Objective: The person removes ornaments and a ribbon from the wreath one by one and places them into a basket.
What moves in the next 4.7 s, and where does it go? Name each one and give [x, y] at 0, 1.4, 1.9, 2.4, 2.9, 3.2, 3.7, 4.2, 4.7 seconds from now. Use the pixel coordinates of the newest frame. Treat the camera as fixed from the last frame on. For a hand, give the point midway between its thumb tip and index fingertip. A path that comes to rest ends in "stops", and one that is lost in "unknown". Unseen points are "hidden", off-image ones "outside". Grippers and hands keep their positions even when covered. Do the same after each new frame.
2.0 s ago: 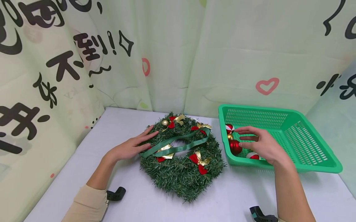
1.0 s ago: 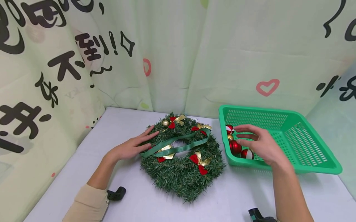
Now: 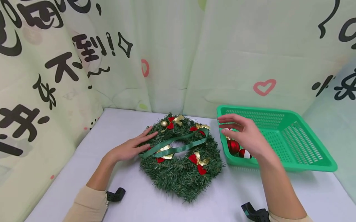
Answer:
right hand: [223, 124] [197, 106] [187, 107] [178, 107] [172, 111] [170, 115] [167, 121] stops

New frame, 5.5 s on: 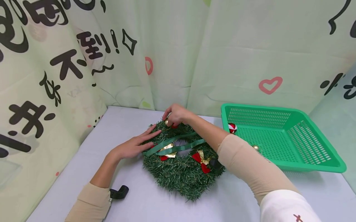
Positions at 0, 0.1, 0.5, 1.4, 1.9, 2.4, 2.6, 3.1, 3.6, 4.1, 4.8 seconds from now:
small gold ball ornament: [167, 123] [167, 123] [167, 122] [169, 119] [174, 118] [179, 117] [183, 116] [194, 115] [203, 117] [214, 117] [232, 121]
right hand: [170, 123] [171, 123] [171, 123] [173, 120] [178, 118] [182, 117] [186, 116] [197, 115] [205, 117] [217, 118] [233, 120]

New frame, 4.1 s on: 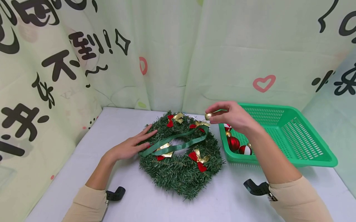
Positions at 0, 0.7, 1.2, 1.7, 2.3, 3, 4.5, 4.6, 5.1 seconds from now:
small gold ball ornament: [208, 116] [225, 119] [232, 122] [238, 126] stops
right hand: [212, 116] [228, 118] [235, 121] [240, 125] [242, 128] [237, 127] [210, 126] [208, 126] [204, 128]

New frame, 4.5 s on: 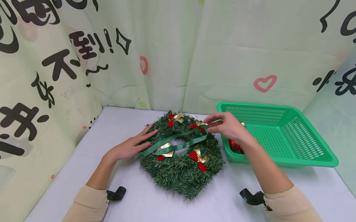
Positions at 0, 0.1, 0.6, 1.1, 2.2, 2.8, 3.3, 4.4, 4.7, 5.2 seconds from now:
green satin ribbon: [176, 142] [176, 142] [176, 143] [176, 143] [178, 144] [179, 142] [184, 136] [192, 131] [204, 131] [209, 124]
right hand: [211, 126] [209, 126] [205, 127] [201, 132] [205, 133] [206, 126] [211, 118] [221, 106] [227, 102] [238, 97]

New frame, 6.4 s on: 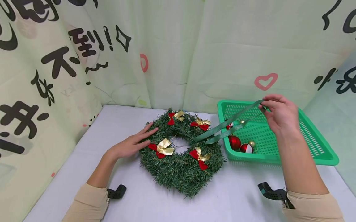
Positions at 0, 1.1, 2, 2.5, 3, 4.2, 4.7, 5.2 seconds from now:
green satin ribbon: [230, 123] [247, 126] [230, 130] [223, 129] [223, 128] [240, 133] [245, 138] [247, 138]
right hand: [266, 97] [277, 111] [238, 122] [230, 129] [231, 126] [246, 130] [250, 133] [256, 134]

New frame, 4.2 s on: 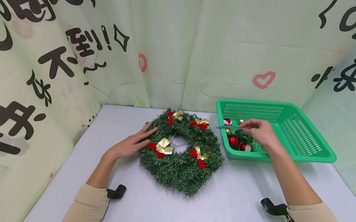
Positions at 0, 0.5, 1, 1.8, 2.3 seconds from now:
green satin ribbon: [239, 132] [244, 137] [246, 137] [243, 137] [239, 135]
right hand: [244, 128] [248, 132] [254, 133] [248, 131] [244, 135]

